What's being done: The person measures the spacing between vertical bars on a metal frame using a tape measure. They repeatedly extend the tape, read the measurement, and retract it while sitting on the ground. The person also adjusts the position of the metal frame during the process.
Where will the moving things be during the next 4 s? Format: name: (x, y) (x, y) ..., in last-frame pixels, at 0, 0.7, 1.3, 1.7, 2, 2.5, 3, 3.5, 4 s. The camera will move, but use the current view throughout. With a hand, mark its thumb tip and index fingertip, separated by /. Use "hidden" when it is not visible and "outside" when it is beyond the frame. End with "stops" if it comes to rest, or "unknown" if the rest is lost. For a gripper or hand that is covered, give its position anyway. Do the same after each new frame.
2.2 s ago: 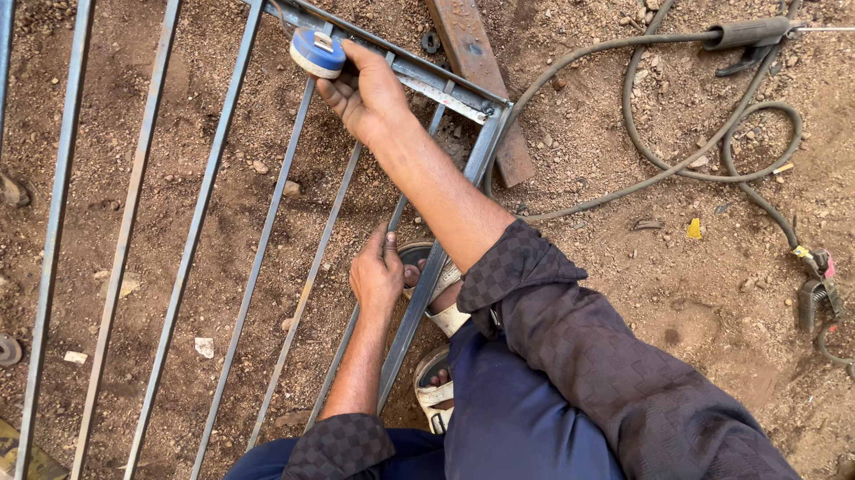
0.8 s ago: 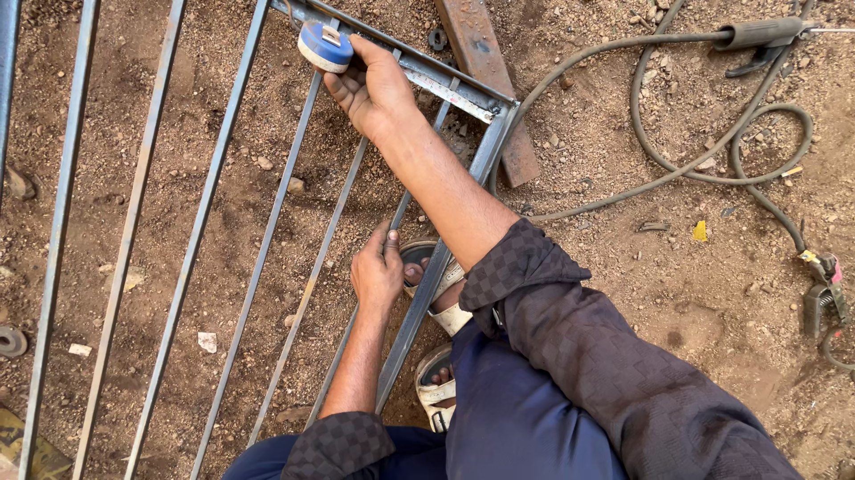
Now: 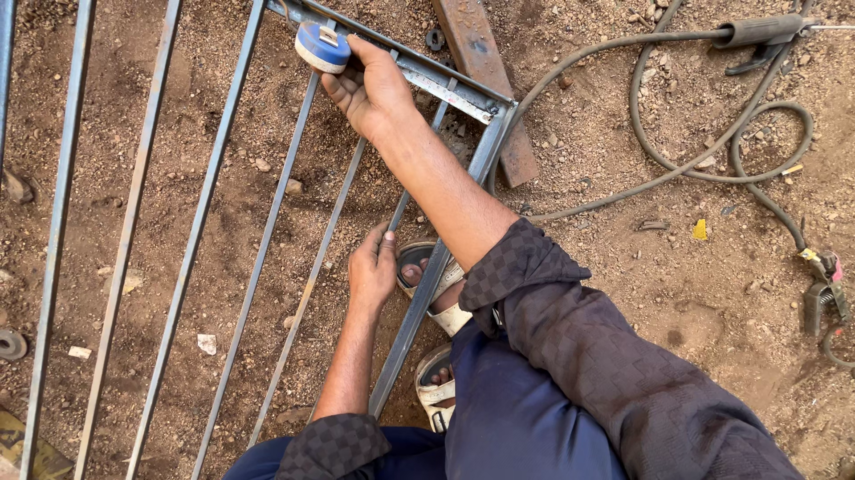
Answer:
blue tape measure: (323, 47) (322, 46) (325, 52) (322, 54) (313, 69) (318, 73) stops
left hand: (390, 234)/(387, 222) (389, 234)/(387, 224) (390, 234)/(387, 224) (388, 235)/(387, 224) (386, 242)/(387, 233) stops
right hand: (353, 37)/(337, 50) (354, 37)/(339, 50) (354, 42)/(339, 55) (353, 43)/(336, 55) (346, 57)/(328, 73) (353, 57)/(334, 68) stops

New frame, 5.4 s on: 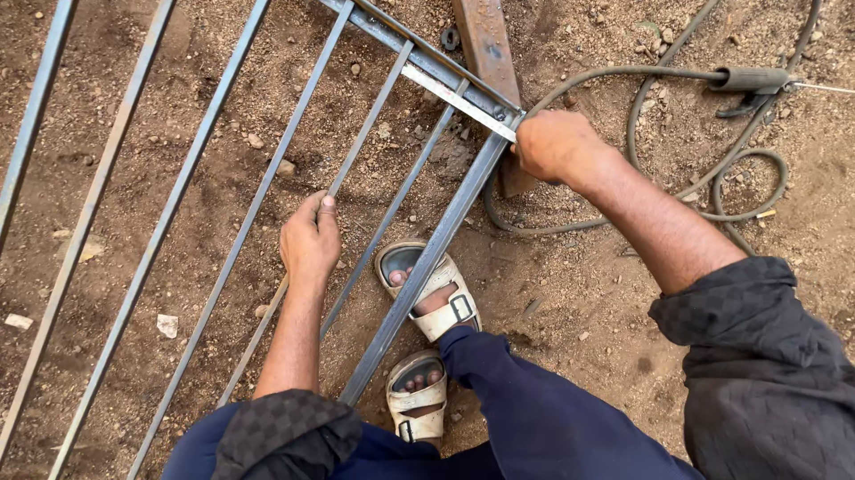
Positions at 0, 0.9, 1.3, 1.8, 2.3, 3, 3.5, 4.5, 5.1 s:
blue tape measure: (537, 147) (545, 153) (546, 155) (547, 157) (553, 158) (561, 165) (578, 178) (658, 341) (646, 343)
thin steel bar: (306, 240) (312, 236) (315, 237) (313, 242) (313, 252) (312, 256) (312, 254) (293, 258) (293, 258)
left hand: (329, 199)/(328, 193) (333, 201)/(332, 196) (335, 203)/(335, 197) (334, 205)/(334, 200) (331, 217)/(329, 215) (329, 218)/(324, 221) (332, 212)/(328, 207) (370, 299)/(384, 328) (374, 315)/(390, 342)
right hand: (526, 150)/(542, 154) (525, 155)/(544, 161) (524, 157)/(546, 165) (537, 157)/(551, 162) (544, 150)/(545, 146) (544, 155)/(552, 158) (554, 176)/(554, 167) (623, 366)/(613, 323) (611, 369)/(603, 331)

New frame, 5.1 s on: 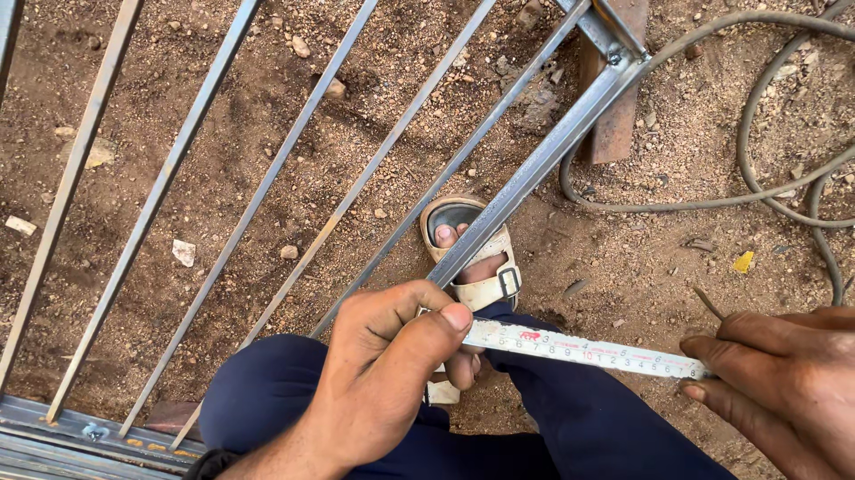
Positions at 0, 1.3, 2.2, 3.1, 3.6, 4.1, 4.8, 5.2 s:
blue tape measure: (748, 376) (672, 201) (660, 131) (658, 131) (661, 136) (662, 133) (629, 84) (626, 89)
thin steel bar: (330, 225) (330, 225) (357, 186) (354, 190) (351, 191) (350, 194) (350, 203) (350, 203)
thin steel bar: (250, 211) (250, 211) (250, 211) (250, 211) (250, 211) (250, 211) (295, 156) (296, 159)
left hand: (454, 315)/(468, 349) (383, 148)/(361, 120) (377, 153)/(384, 148) (377, 153)/(384, 149) (376, 154)/(384, 152) (377, 152)/(383, 147) (339, 85)/(337, 73) (344, 88)/(342, 75)
right hand: (696, 397)/(689, 349) (632, 177)/(652, 194) (628, 119)/(644, 136) (633, 119)/(644, 134) (627, 123)/(641, 131) (630, 119)/(644, 130) (590, 73)/(617, 84) (587, 74)/(608, 81)

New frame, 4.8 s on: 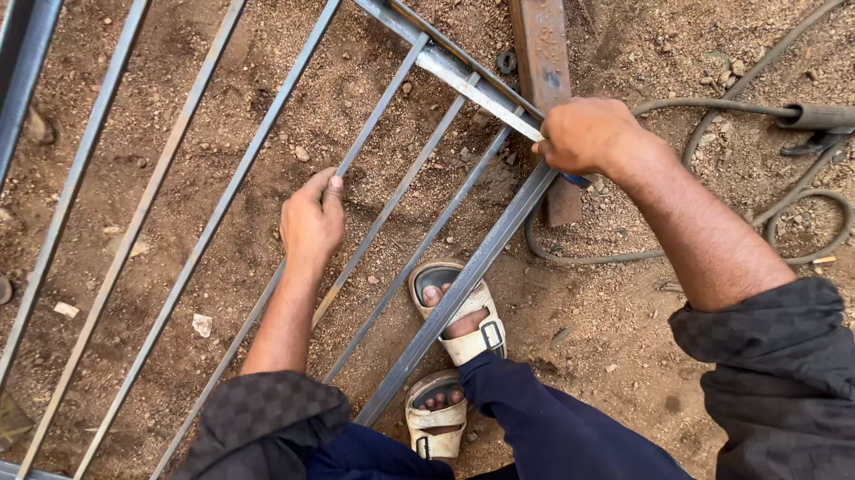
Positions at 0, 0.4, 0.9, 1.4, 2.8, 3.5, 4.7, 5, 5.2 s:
blue tape measure: (572, 160) (571, 164) (571, 163) (570, 162) (519, 123) (523, 121) stops
thin steel bar: (301, 233) (302, 235) (301, 232) (300, 234) (294, 254) stops
thin steel bar: (228, 200) (228, 200) (228, 200) (228, 200) (220, 217) (230, 219) (237, 213) stops
left hand: (335, 178)/(333, 167) (339, 179)/(338, 169) (339, 178)/(336, 169) (337, 177)/(336, 167) (250, 151)/(261, 172) (263, 157)/(275, 180) stops
right hand: (539, 153)/(564, 159) (536, 155)/(556, 157) (535, 155)/(551, 152) (534, 152)/(548, 150) (482, 114)/(501, 110) (481, 118)/(505, 114) stops

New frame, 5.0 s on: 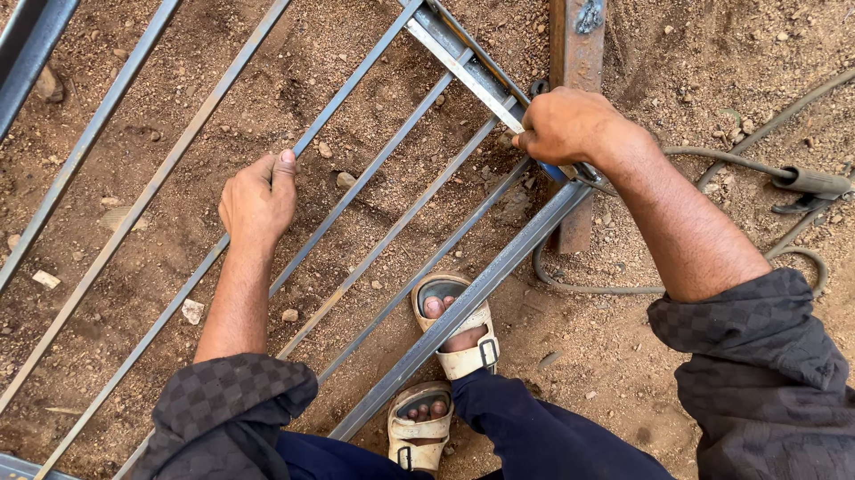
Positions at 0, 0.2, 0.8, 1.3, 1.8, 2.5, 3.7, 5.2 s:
blue tape measure: (552, 157) (551, 157) (514, 124) (496, 116) (500, 119) (504, 117) (508, 119) (452, 75)
thin steel bar: (170, 165) (170, 165) (174, 165) (179, 171) (186, 169) (183, 172) (184, 175) (193, 179)
left hand: (288, 153)/(296, 174) (288, 153)/(296, 174) (194, 91)/(201, 102) (216, 106)/(225, 123) (219, 108)/(231, 132) (220, 109)/(231, 131) (222, 111)/(233, 131) (160, 68)/(163, 70)
right hand: (514, 145)/(535, 145) (513, 146)/(534, 145) (478, 107)/(509, 117) (462, 97)/(485, 99) (461, 101)/(485, 103) (468, 97)/(494, 103) (470, 103)/(495, 100) (411, 56)/(443, 62)

